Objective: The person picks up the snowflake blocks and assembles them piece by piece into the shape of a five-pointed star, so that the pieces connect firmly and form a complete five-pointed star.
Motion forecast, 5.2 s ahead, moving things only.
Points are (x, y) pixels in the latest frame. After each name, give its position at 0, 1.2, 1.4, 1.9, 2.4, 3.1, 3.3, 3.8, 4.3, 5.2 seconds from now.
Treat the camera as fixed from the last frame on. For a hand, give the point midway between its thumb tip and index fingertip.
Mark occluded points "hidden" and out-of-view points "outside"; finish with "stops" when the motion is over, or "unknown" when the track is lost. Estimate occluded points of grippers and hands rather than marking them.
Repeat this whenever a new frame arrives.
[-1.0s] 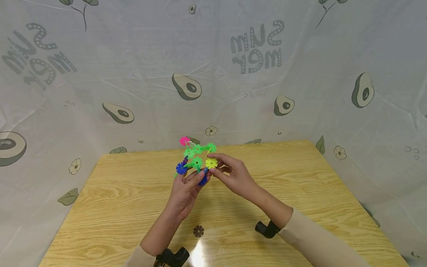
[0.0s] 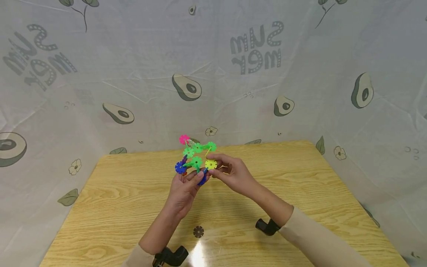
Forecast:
multicolored snowflake block assembly: (195, 158) (193, 155) (192, 155) (189, 152) (177, 147) (166, 148) (163, 149) (161, 151) (163, 151) (177, 152)
yellow snowflake disc: (211, 165) (206, 165) (206, 165) (202, 162) (189, 157) (178, 156) (176, 157) (174, 159) (176, 159) (190, 161)
red and green snowflake piece: hidden hidden hidden hidden hidden (179, 175) (179, 175) (178, 173) (187, 169) (206, 162)
left hand: (204, 166) (200, 164) (201, 163) (196, 159) (183, 155) (172, 155) (170, 156) (168, 157) (169, 157) (185, 157)
right hand: (212, 166) (210, 165) (209, 166) (207, 163) (208, 167) (190, 189) (186, 183) (179, 171) (175, 167) (210, 164)

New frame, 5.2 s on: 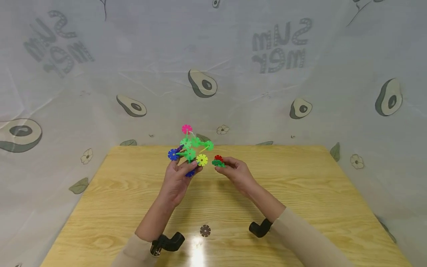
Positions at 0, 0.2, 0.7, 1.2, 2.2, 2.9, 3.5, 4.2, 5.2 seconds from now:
multicolored snowflake block assembly: (190, 150) (194, 149) (198, 151) (202, 152) (204, 154) (200, 155) (199, 153) (204, 155) (210, 150)
yellow snowflake disc: (202, 159) (206, 161) (211, 162) (214, 163) (215, 166) (213, 168) (210, 168) (210, 172) (210, 161)
red and green snowflake piece: (219, 162) (223, 162) (227, 162) (229, 163) (231, 167) (227, 169) (225, 170) (225, 180) (222, 175)
left hand: (197, 156) (201, 157) (206, 159) (210, 159) (213, 159) (212, 162) (208, 160) (208, 162) (219, 164)
right hand: (221, 163) (225, 163) (230, 161) (228, 162) (228, 166) (224, 167) (223, 167) (224, 179) (222, 174)

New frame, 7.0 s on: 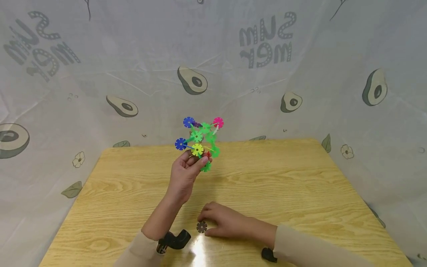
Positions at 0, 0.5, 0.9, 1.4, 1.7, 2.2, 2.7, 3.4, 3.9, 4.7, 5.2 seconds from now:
multicolored snowflake block assembly: (200, 139) (202, 140) (202, 141) (204, 141) (204, 141) (207, 142) stops
brown snowflake disc: (202, 227) (203, 229) (210, 213) (227, 174) (230, 158) (221, 155) (217, 158) (214, 159) (213, 154) stops
left hand: (209, 156) (210, 156) (210, 157) (211, 157) (212, 158) (215, 160) (214, 163) (212, 165) (210, 158) (210, 157) (211, 155)
right hand: (205, 227) (206, 230) (212, 214) (229, 177) (233, 161) (225, 157) (219, 160) (217, 160) (233, 147) (222, 151) (223, 152)

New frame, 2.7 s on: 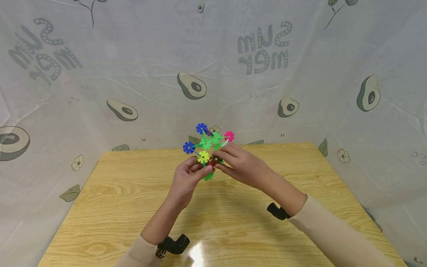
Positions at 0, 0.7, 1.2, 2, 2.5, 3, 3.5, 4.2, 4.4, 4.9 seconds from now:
multicolored snowflake block assembly: (207, 145) (206, 146) (203, 144) (204, 145) (206, 146) (206, 147) (206, 149) (206, 150) (206, 151) (207, 155)
yellow snowflake disc: (204, 157) (202, 157) (199, 155) (198, 155) (199, 156) (197, 157) (196, 157) (196, 159) (196, 160) (197, 163)
red and green snowflake piece: (210, 173) (208, 173) (206, 170) (204, 171) (202, 172) (202, 174) (200, 174) (200, 177) (199, 178) (198, 181)
brown snowflake disc: (216, 160) (213, 161) (212, 157) (210, 156) (210, 158) (212, 162) (210, 162) (212, 164) (213, 166) (212, 171)
left hand: (213, 166) (211, 167) (209, 161) (209, 160) (210, 158) (211, 158) (210, 158) (211, 161) (212, 162) (213, 166)
right hand: (218, 162) (216, 163) (231, 150) (221, 154) (222, 155) (224, 158) (225, 162) (223, 168) (222, 168) (221, 171)

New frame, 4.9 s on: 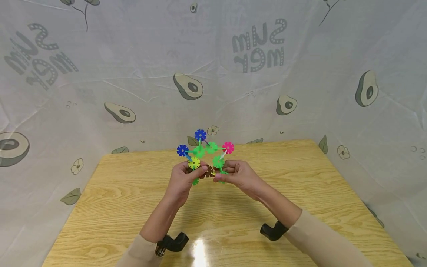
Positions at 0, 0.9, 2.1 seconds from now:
left hand: (210, 166) (212, 169) (192, 152)
right hand: (219, 171) (233, 158) (235, 161)

